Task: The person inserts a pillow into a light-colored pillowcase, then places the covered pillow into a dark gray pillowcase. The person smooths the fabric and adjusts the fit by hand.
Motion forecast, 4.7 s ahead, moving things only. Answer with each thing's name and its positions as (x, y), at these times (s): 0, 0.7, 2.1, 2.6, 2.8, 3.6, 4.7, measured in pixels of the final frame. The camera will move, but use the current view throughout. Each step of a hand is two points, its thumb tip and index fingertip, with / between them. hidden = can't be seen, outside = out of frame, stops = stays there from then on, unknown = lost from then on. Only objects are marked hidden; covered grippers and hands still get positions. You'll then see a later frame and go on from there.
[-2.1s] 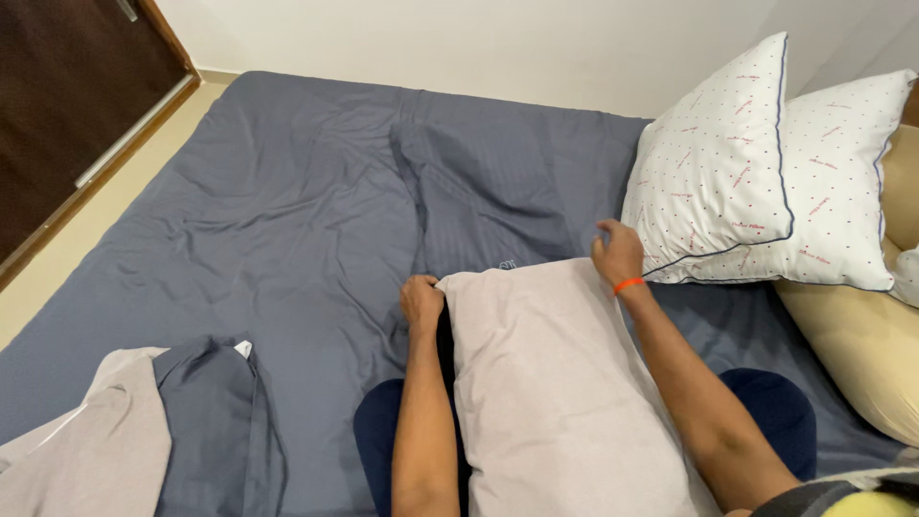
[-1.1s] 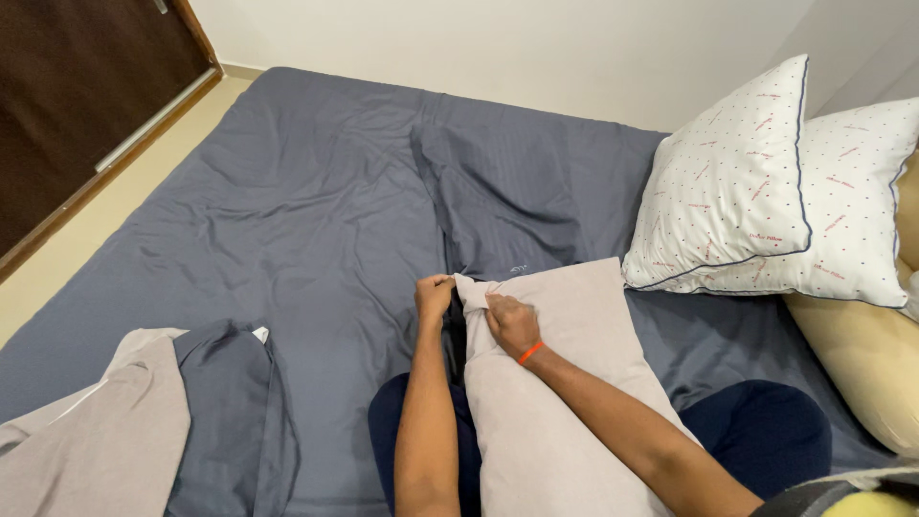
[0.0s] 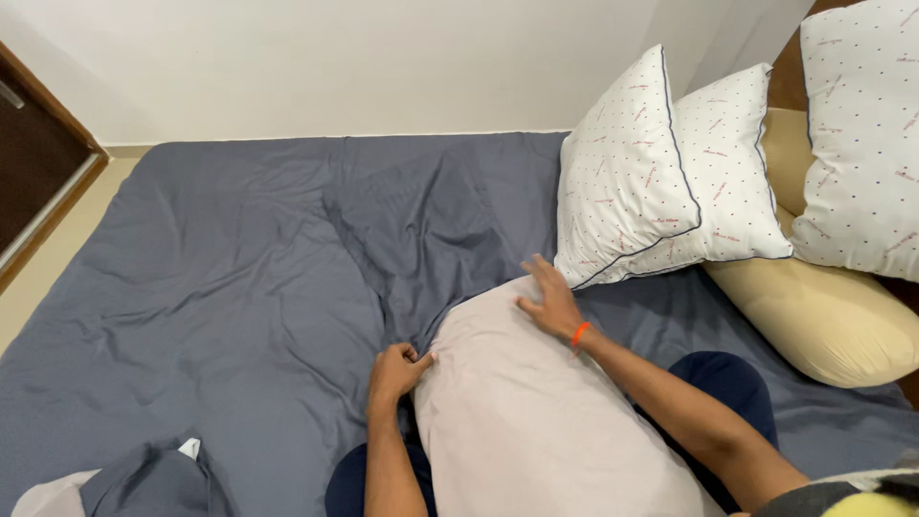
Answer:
pillow in light beige cover: (538, 419) (584, 389) (610, 393) (604, 412) (590, 424) (570, 464) (570, 464)
dark gray pillowcase with logo: (419, 241) (453, 226) (463, 227) (471, 230) (465, 242) (448, 255) (449, 260)
left hand: (431, 357)/(413, 364) (494, 280)/(489, 277) (535, 259)/(532, 257) (557, 286)/(555, 281) (549, 315)/(548, 310) (398, 369)/(388, 359) (413, 378)/(395, 372)
right hand: (518, 305)/(525, 270) (524, 332)/(527, 281) (526, 327)/(540, 283) (526, 333)/(523, 301) (524, 331)/(522, 322) (534, 313)/(533, 295) (565, 315)/(568, 297)

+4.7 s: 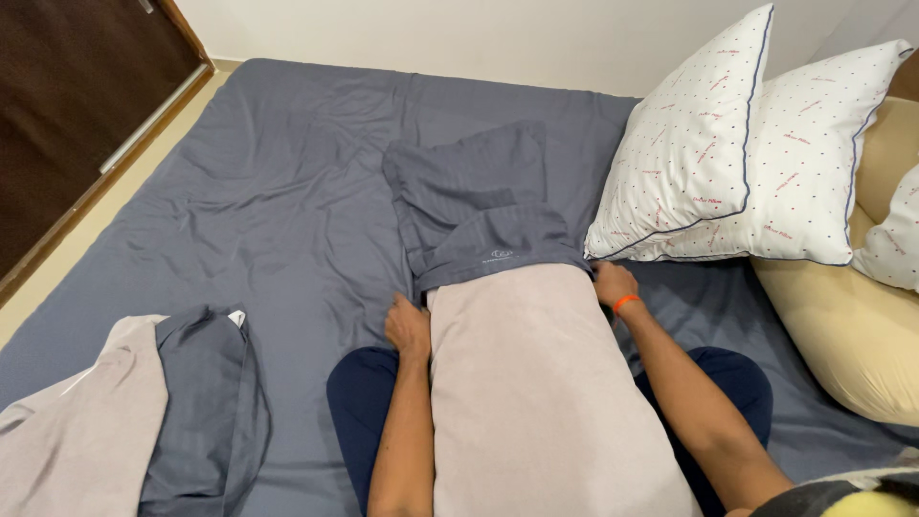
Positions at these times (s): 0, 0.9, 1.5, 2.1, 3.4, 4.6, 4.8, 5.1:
dark gray pillowcase with logo: (480, 205) (481, 219) (488, 228) (488, 227) (486, 240) (486, 238) (481, 235) (485, 247)
left hand: (423, 305)/(409, 297) (435, 304)/(435, 299) (446, 330)/(438, 336) (467, 316)/(459, 309) (473, 314)/(463, 328) (479, 325)/(459, 323) (465, 314)/(451, 323) (476, 336)/(463, 348)
right hand: (582, 282)/(591, 267) (600, 302)/(598, 304) (604, 304)/(604, 309) (590, 313)/(588, 304) (687, 404)/(683, 360) (574, 308)/(580, 272) (578, 310)/(581, 297) (600, 306)/(602, 294)

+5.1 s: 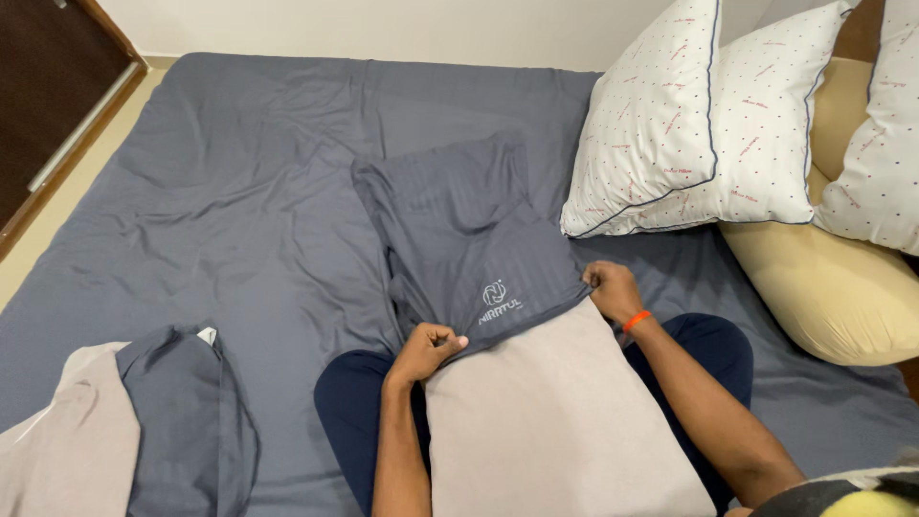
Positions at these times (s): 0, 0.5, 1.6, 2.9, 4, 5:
dark gray pillowcase with logo: (462, 241) (476, 237) (475, 241) (475, 254) stops
left hand: (462, 334)/(451, 347) (462, 338)/(451, 341) (457, 301)/(447, 298) (431, 320)/(427, 324) (425, 333)/(426, 324) (428, 331)/(424, 332)
right hand: (581, 289)/(582, 277) (593, 292)/(586, 295) (565, 282)/(564, 270) (574, 308)/(581, 310) (580, 289)/(580, 292) (579, 293)/(578, 288)

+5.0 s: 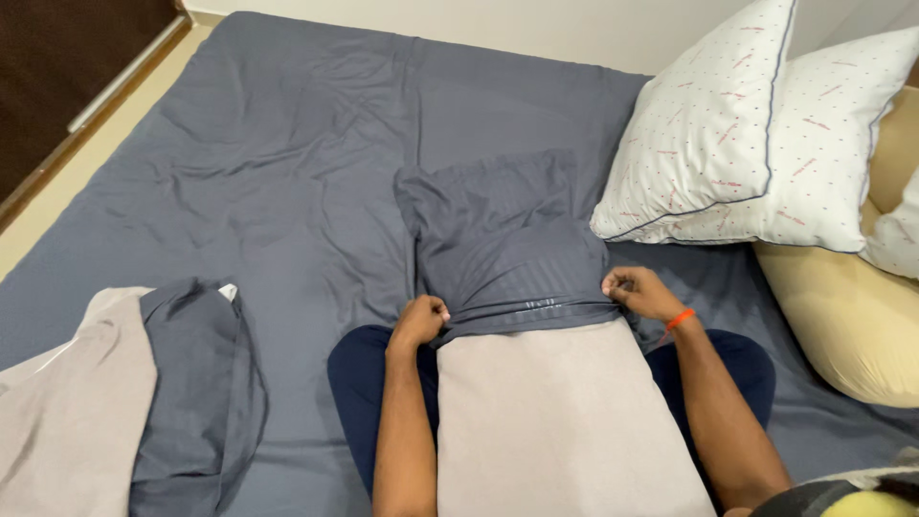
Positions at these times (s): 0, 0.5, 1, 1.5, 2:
left hand: (447, 316)/(443, 315) (449, 326)/(448, 327) (516, 292)/(510, 279) (523, 297)/(518, 295) (523, 317)/(513, 320)
right hand: (603, 295)/(604, 291) (607, 293)/(611, 299) (585, 296)/(585, 273) (589, 297)/(593, 294) (601, 324)/(610, 322)

